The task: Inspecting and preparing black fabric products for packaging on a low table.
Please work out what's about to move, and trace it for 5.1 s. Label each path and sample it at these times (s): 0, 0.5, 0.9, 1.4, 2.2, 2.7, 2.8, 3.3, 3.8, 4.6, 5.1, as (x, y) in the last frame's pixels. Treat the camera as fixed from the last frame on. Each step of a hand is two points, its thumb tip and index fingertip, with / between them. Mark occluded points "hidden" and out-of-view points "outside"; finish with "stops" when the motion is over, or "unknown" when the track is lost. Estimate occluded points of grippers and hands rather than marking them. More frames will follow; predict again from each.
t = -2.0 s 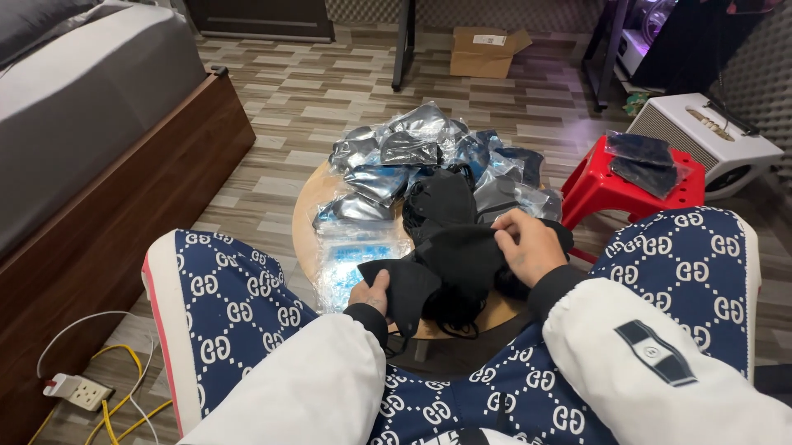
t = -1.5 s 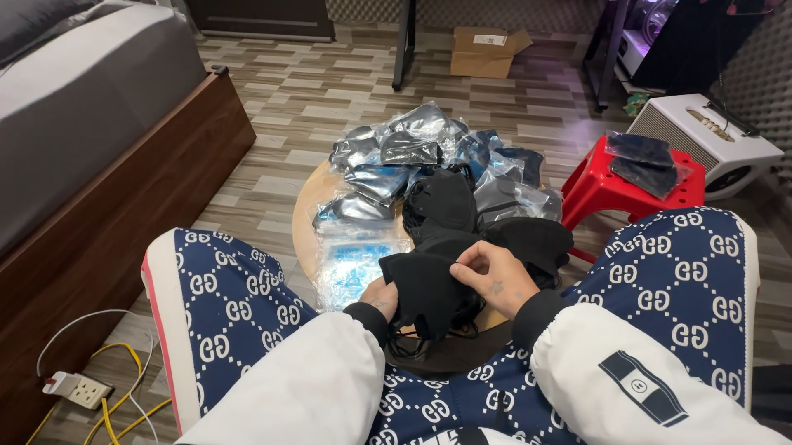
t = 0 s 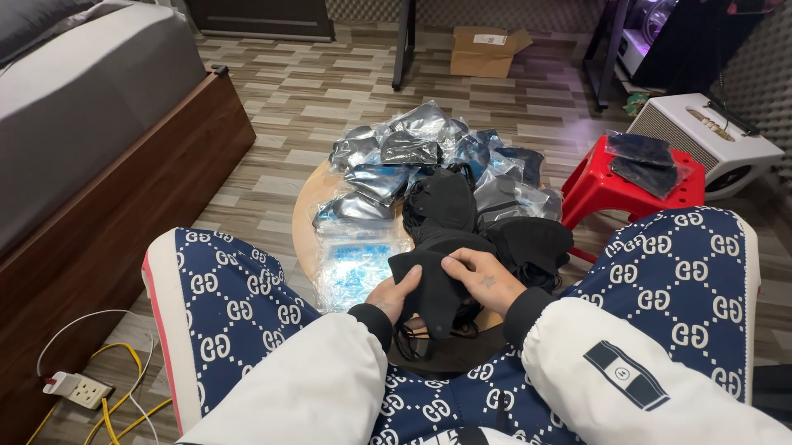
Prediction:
stack of black fabric masks: (429, 284) (414, 287) (418, 288) (417, 288) (413, 292) (422, 290) (425, 290) (434, 277) (430, 286) (407, 280) (412, 282)
black fabric mask: hidden (447, 252) (450, 253) (450, 260) (424, 281) (431, 281) (433, 281) hidden hidden hidden hidden
left hand: (429, 264)/(421, 271) (398, 268)/(389, 279) (400, 269)/(393, 280) (398, 270)/(390, 281) (376, 273)/(397, 269) (400, 234)/(398, 266) (411, 237)/(403, 269) (387, 237)/(408, 229) (425, 256)/(422, 265) (392, 265)/(381, 276) (397, 264)/(386, 275)
right hand: (447, 260)/(443, 267) (469, 265)/(472, 253) (466, 269)/(478, 238) (475, 253)/(484, 239) (453, 266)/(451, 261) (458, 269)/(464, 264) (457, 267)/(463, 262) (459, 262)/(450, 271) (448, 266)/(443, 273) (469, 263)/(472, 250) (467, 269)/(478, 237)

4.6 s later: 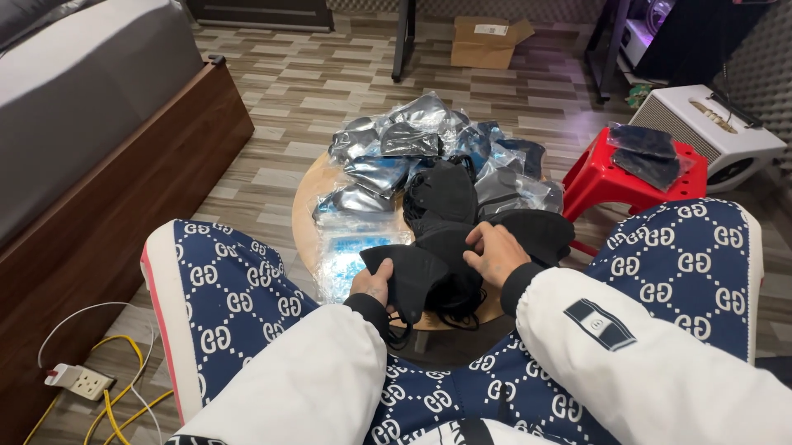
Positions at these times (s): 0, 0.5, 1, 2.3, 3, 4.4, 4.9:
stack of black fabric masks: (407, 274) (412, 276) (411, 277) (423, 284) (435, 270) (415, 276) (391, 269)
black fabric mask: (445, 244) (449, 247) (452, 250) (430, 276) hidden hidden hidden
left hand: (392, 259)/(381, 270) (397, 259)/(386, 269) (396, 258)/(386, 267) (410, 225)/(408, 253) (398, 236)/(416, 229) (395, 258)/(384, 266) (374, 254)/(369, 263)
right hand: (469, 257)/(472, 244) (467, 263)/(478, 231) (476, 236)/(481, 228) (455, 259)/(456, 254) (453, 254)/(443, 263) (472, 247)/(483, 229) (498, 226)/(497, 222)

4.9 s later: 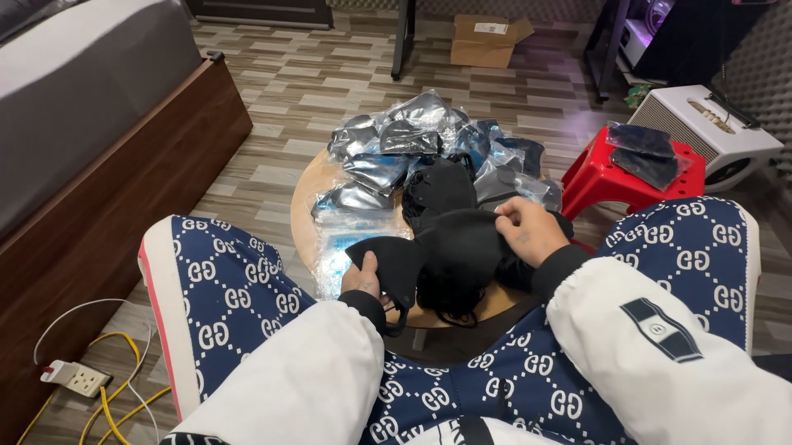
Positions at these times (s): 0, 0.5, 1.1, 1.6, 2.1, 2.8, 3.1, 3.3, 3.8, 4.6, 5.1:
stack of black fabric masks: (390, 266) (416, 282) (429, 274) (430, 268) (427, 273) (416, 273) (416, 274) (413, 273) (392, 266) (424, 276) (431, 272)
black fabric mask: (460, 246) (426, 271) hidden hidden hidden hidden hidden hidden hidden hidden hidden
black fabric mask: hidden hidden hidden hidden hidden (448, 241) (449, 244) (449, 249) (466, 248) (435, 267) hidden
left hand: (373, 251)/(367, 260) (395, 252)/(401, 255) (414, 234)/(404, 257) (390, 229)/(411, 225) (416, 251)/(407, 258) (397, 254)/(387, 263) (397, 255)/(385, 264) (393, 255)/(382, 263) (375, 251)/(368, 259) (411, 231)/(408, 254) (414, 237)/(415, 242)
right hand: (497, 223)/(496, 218) (453, 256)/(455, 250) (452, 254)/(454, 256) (451, 251)/(442, 263) (448, 247)/(446, 257) (463, 265)/(473, 228) (465, 255)/(479, 228) (471, 246)/(478, 235) (501, 225)/(498, 221) (460, 257)/(464, 255) (455, 251)/(452, 262)

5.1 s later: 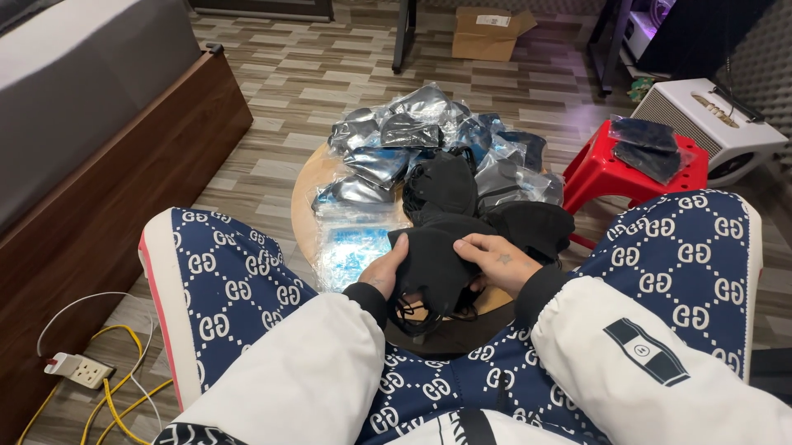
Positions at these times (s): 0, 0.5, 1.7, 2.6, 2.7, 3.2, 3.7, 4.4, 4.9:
stack of black fabric masks: (432, 263) (434, 259) (416, 265) (404, 260) (394, 257) (417, 271) (427, 267) (433, 257) (435, 258)
black fabric mask: hidden hidden (447, 236) (470, 229) (480, 228) (428, 261) (438, 260) hidden hidden
left hand: (414, 228)/(415, 234) (395, 221)/(413, 216) (402, 249)/(391, 256) (388, 247)/(377, 253) (383, 245)/(374, 251) (405, 249)/(399, 250) (421, 234)/(421, 242) (393, 214)/(410, 209) (406, 223)/(411, 228)
right hand: (456, 243)/(452, 254) (454, 239)/(444, 250) (462, 257)/(472, 222) (496, 210)/(495, 200) (507, 209)/(506, 199) (453, 248)/(455, 242) (455, 245)/(461, 246) (455, 234)/(448, 249) (449, 234)/(446, 248)

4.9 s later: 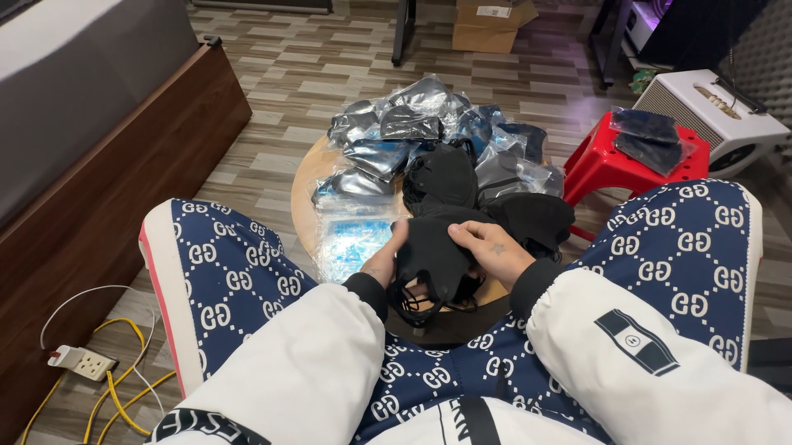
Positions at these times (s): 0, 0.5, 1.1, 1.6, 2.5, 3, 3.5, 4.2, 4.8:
stack of black fabric masks: (436, 253) (414, 259) (415, 261) (415, 261) (411, 258) (423, 261) (427, 258) (428, 253) (418, 259)
black fabric mask: hidden (443, 229) (447, 230) (451, 226) (425, 256) (432, 254) hidden hidden hidden
left hand: (406, 218)/(412, 223) (396, 241)/(385, 250) (397, 242)/(385, 250) (395, 243)/(382, 252) (395, 233)/(387, 241) (413, 239)/(410, 241) (415, 223)/(409, 239) (389, 212)/(412, 210) (397, 245)/(390, 253)
right hand: (450, 228)/(447, 243) (460, 250)/(466, 233) (459, 252)/(474, 217) (460, 251)/(480, 212) (456, 237)/(446, 239) (456, 242)/(461, 240) (450, 237)/(452, 239) (451, 231)/(443, 243) (464, 249)/(467, 240)

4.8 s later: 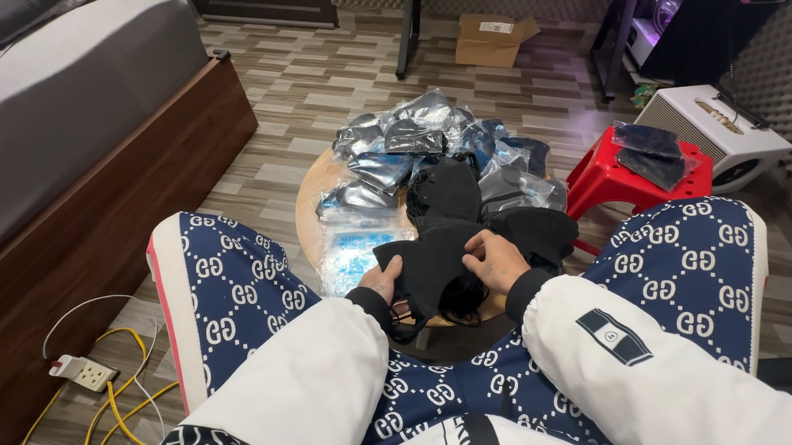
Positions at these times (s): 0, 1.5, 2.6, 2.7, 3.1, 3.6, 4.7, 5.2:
black fabric mask: (450, 239) (457, 241) (434, 265) (437, 266) hidden hidden hidden hidden
left hand: (399, 254)/(392, 262) (396, 251)/(386, 259) (400, 222)/(396, 244) (412, 228)/(401, 248) (411, 227)/(409, 234) (388, 218)/(417, 219) (412, 256)/(399, 260) (400, 256)/(386, 261)
right hand: (467, 259)/(469, 250) (488, 217)/(485, 210) (460, 252)/(465, 252) (459, 251)/(464, 250) (455, 242)/(451, 250) (450, 240)/(440, 253) (462, 261)/(478, 227) (475, 242)/(480, 229)

